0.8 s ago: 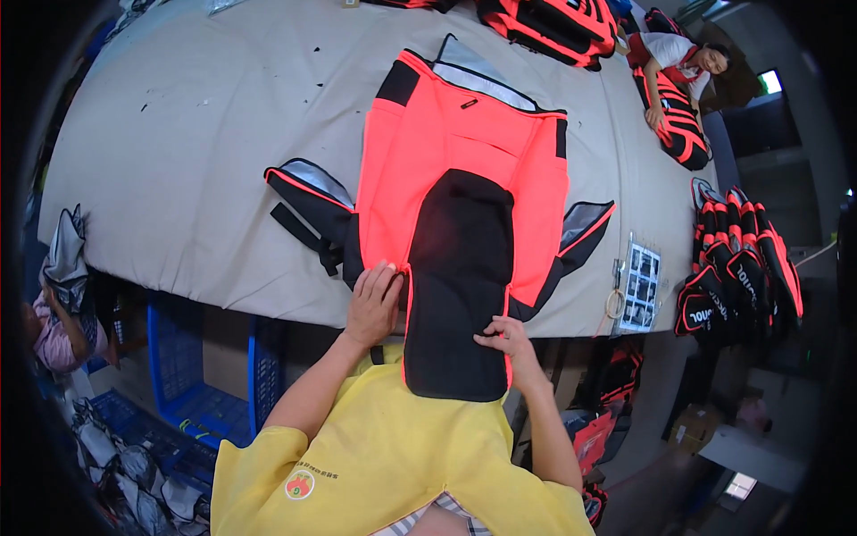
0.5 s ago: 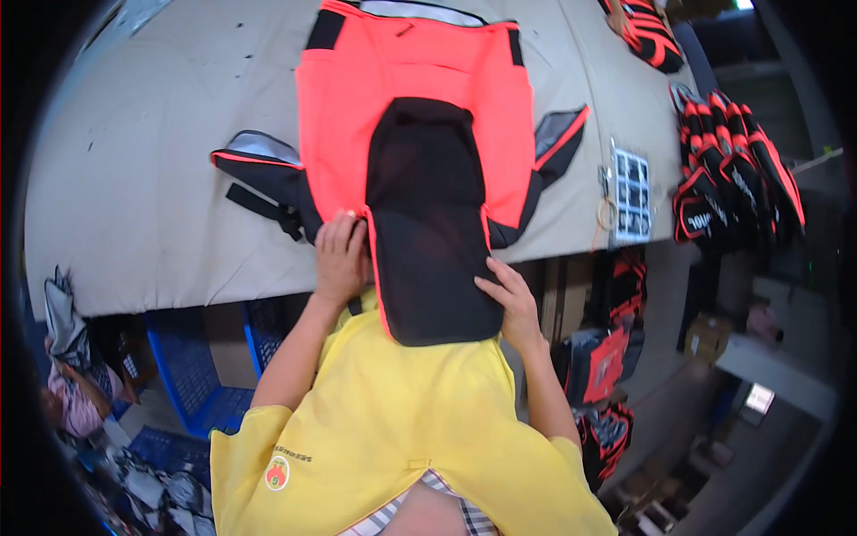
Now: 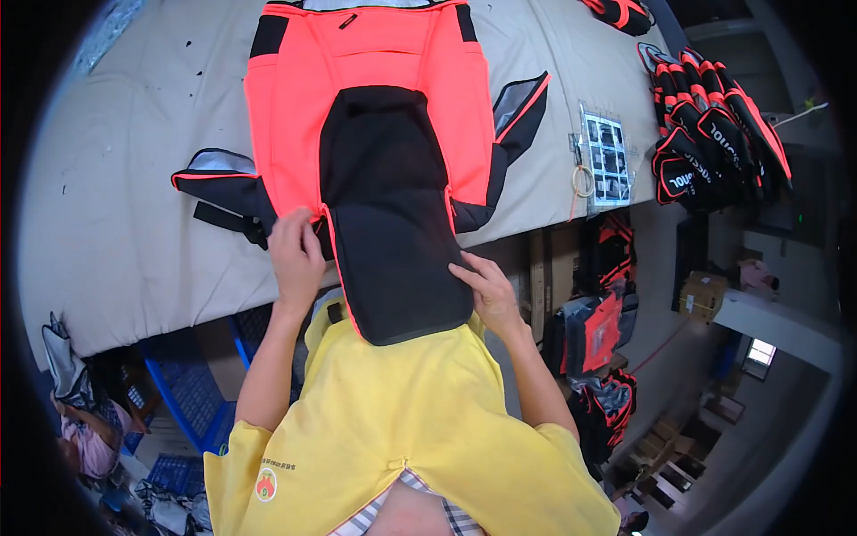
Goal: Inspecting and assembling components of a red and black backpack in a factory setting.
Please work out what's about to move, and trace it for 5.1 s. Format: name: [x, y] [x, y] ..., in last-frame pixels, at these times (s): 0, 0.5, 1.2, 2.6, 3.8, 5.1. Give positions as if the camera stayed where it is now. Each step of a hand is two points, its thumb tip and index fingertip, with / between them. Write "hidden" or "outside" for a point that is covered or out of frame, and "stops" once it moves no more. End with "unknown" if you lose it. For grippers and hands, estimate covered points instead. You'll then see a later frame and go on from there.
red and black backpack: [378, 141] [369, 127] [370, 126] [358, 139] [368, 122] [353, 112]
left hand: [314, 229]/[313, 212] [413, 243]/[399, 205] [420, 237]/[400, 207] [424, 232]/[394, 254] [344, 114]/[327, 90] [334, 52]/[312, 34]
right hand: [478, 284]/[454, 265] [397, 158]/[387, 143] [354, 119]/[356, 115] [340, 154]/[341, 155] [362, 39]/[374, 35] [393, 43]/[410, 37]

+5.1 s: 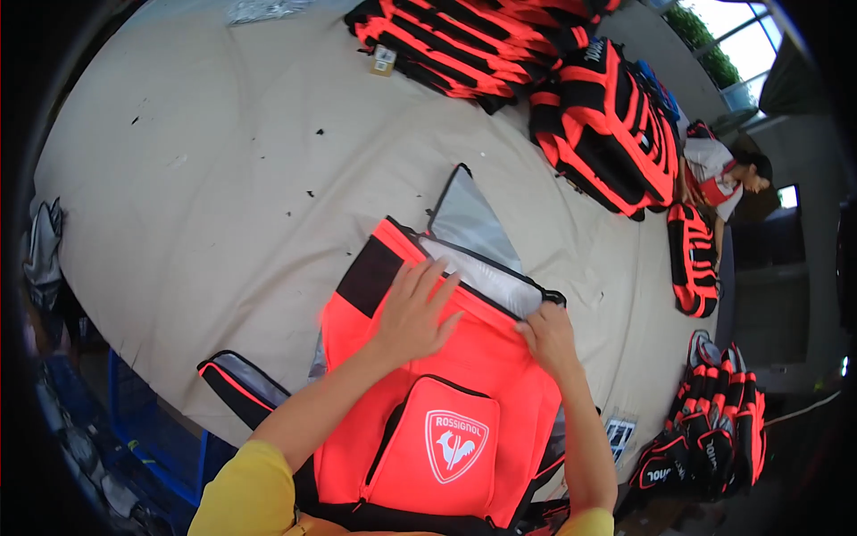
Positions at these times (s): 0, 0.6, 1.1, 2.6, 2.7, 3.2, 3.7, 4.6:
red and black backpack: [442, 389] [442, 417] [437, 415] [483, 439] [477, 436] [437, 402] [441, 411] [447, 404]
left hand: [462, 316]/[454, 276] [451, 448]/[415, 437] [422, 438]/[399, 429] [480, 266]/[463, 228] [437, 384]/[452, 353] [388, 447]/[386, 419] [397, 447]/[392, 421] [303, 442]/[298, 411]
right hand: [515, 327]/[531, 328] [463, 451]/[484, 461] [430, 446]/[446, 452] outside/[432, 521] outside/[439, 508] [403, 515]/[425, 487] [408, 506]/[437, 482] [449, 491]/[462, 475]

